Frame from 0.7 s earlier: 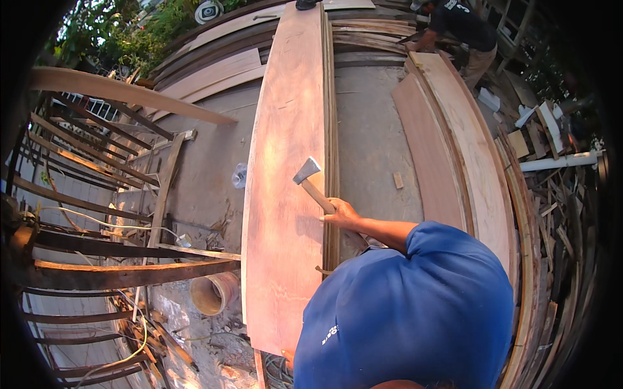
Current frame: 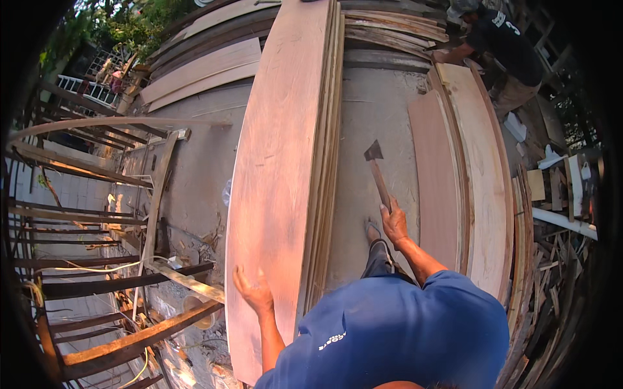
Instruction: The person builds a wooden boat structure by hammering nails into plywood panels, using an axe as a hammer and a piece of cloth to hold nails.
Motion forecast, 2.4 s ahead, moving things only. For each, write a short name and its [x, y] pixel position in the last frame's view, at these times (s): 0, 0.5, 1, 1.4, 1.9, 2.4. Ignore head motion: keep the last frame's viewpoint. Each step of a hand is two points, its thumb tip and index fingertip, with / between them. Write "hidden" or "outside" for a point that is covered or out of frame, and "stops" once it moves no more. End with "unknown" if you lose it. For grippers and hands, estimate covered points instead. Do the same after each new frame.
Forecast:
axe with wooden handle: [379, 176] [343, 9] [330, 11] [322, 14] [341, 35] [331, 53]
left hand: [262, 273]/[242, 267] [314, 179]/[295, 156] unknown
right hand: [383, 204]/[388, 190] [355, 36]/[357, 15] [344, 35]/[342, 22] [341, 36]/[337, 20] [348, 45]/[346, 31] [338, 63]/[335, 52]

